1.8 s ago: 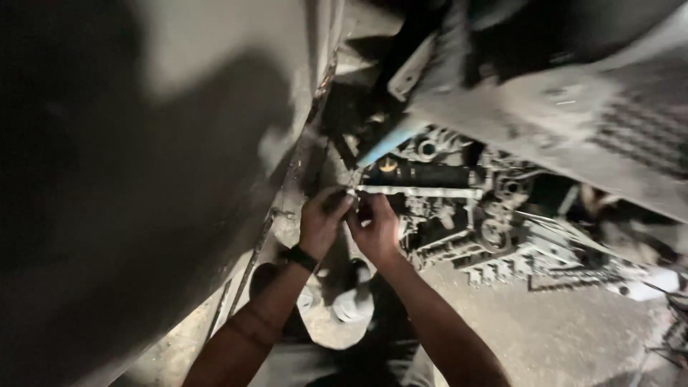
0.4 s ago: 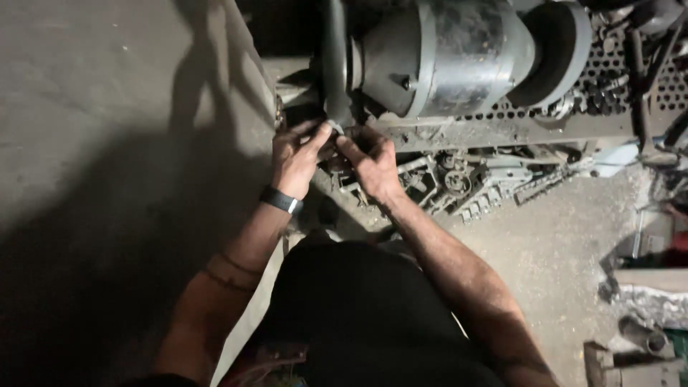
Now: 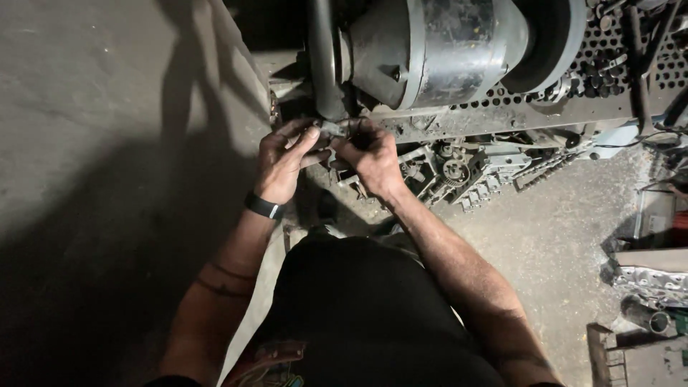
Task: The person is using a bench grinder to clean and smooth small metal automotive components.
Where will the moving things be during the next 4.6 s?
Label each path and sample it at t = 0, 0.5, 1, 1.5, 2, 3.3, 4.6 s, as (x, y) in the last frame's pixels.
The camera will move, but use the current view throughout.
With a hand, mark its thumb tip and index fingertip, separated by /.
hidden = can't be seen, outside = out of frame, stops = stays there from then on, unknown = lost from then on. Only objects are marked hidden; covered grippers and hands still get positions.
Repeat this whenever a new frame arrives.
left hand: (316, 129)/(314, 122) (308, 124)/(309, 120) (322, 140)/(322, 132) (320, 150)/(313, 142) (326, 150)/(322, 136) (322, 139)/(313, 128) (317, 139)/(324, 135)
right hand: (330, 137)/(339, 138) (328, 128)/(329, 126) (338, 119)/(340, 119) (321, 131)/(322, 139) (341, 142)/(340, 144) (328, 139)/(339, 125) (323, 140)/(333, 133)

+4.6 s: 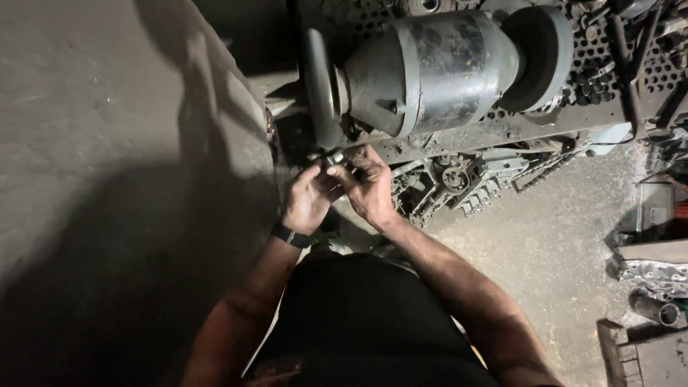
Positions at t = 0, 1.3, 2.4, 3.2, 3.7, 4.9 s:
small metal bearing cap: (332, 159) (516, 135) hidden hidden hidden hidden
small metal bearing cap: hidden hidden (536, 140) (325, 152) (329, 150) (319, 149)
left hand: (318, 166)/(325, 162) (449, 170)/(454, 171) (494, 177)/(486, 155) (322, 162)/(319, 156) (327, 155)/(323, 147) (308, 150)/(303, 146)
right hand: (325, 170)/(334, 162) (504, 129)/(507, 130) (520, 148)/(528, 139) (328, 163)/(326, 158) (333, 155)/(333, 157) (329, 151)/(333, 152)

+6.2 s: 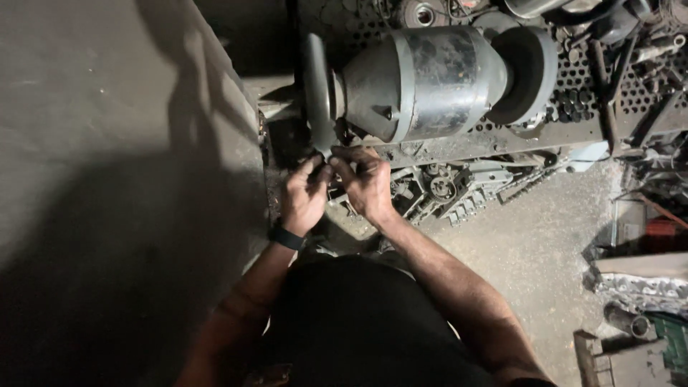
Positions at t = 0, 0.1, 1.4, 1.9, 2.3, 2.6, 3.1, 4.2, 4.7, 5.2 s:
small metal bearing cap: (327, 157) (327, 154) (318, 154) (302, 151) (320, 163) (326, 156) (325, 157) (329, 157) (489, 145) hidden
left hand: (326, 172)/(325, 163) (326, 170)/(325, 163) (308, 178)/(311, 160) (288, 150)/(287, 150) (310, 167)/(311, 162) (323, 170)/(323, 162) (323, 167)/(318, 159) (309, 191)/(316, 164) (449, 174)/(445, 150) (472, 188)/(468, 173)
right hand: (330, 160)/(332, 152) (331, 160)/(332, 151) (326, 158)/(329, 164) (310, 155)/(318, 164) (325, 165)/(328, 165) (331, 152)/(333, 158) (333, 152)/(332, 155) (345, 158)/(339, 162) (481, 144)/(489, 136) (571, 94)/(560, 87)

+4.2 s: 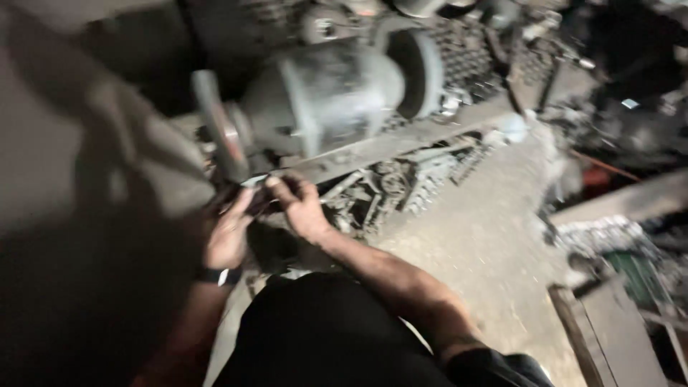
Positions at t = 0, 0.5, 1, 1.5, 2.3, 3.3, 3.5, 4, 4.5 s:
small metal bearing cap: (258, 182) (409, 138) hidden hidden hidden hidden hidden hidden hidden
thin-stemmed engine valve: hidden hidden hidden hidden (367, 210) (237, 195) (233, 194) stops
left hand: (249, 219)/(250, 191) (372, 175)/(365, 153) (400, 182)/(394, 169) (420, 185)/(414, 168) (357, 195)/(342, 180) (213, 205)/(234, 211) (216, 211)/(211, 204) (192, 212)/(215, 219) (211, 210)/(213, 209)
right hand: (269, 180)/(266, 185) (401, 139)/(407, 131) (474, 77)/(465, 72) (482, 78)/(480, 73) (362, 182)/(356, 169) (237, 194)/(236, 204) (230, 189)/(230, 203) (217, 196)/(220, 211) (229, 188)/(229, 202)

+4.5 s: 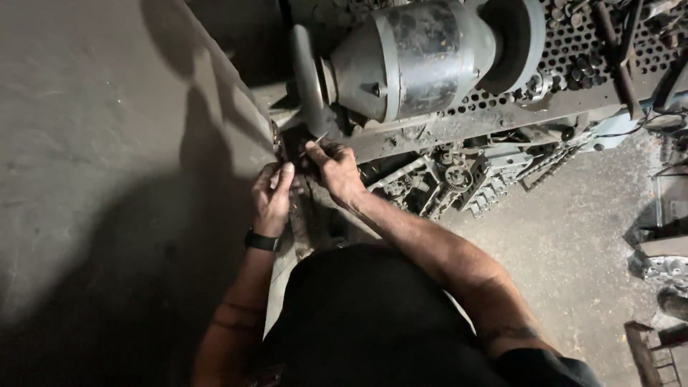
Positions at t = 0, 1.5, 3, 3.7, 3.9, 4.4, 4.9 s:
thin-stemmed engine valve: (306, 153) (326, 137) stops
left hand: (289, 165)/(289, 166) (304, 136)/(311, 144) (309, 143)/(318, 150) (311, 145)/(315, 144) (316, 153)/(314, 145) stops
right hand: (309, 144)/(306, 158) (346, 142)/(343, 132) (335, 145)/(344, 132) (342, 133)/(342, 128) stops

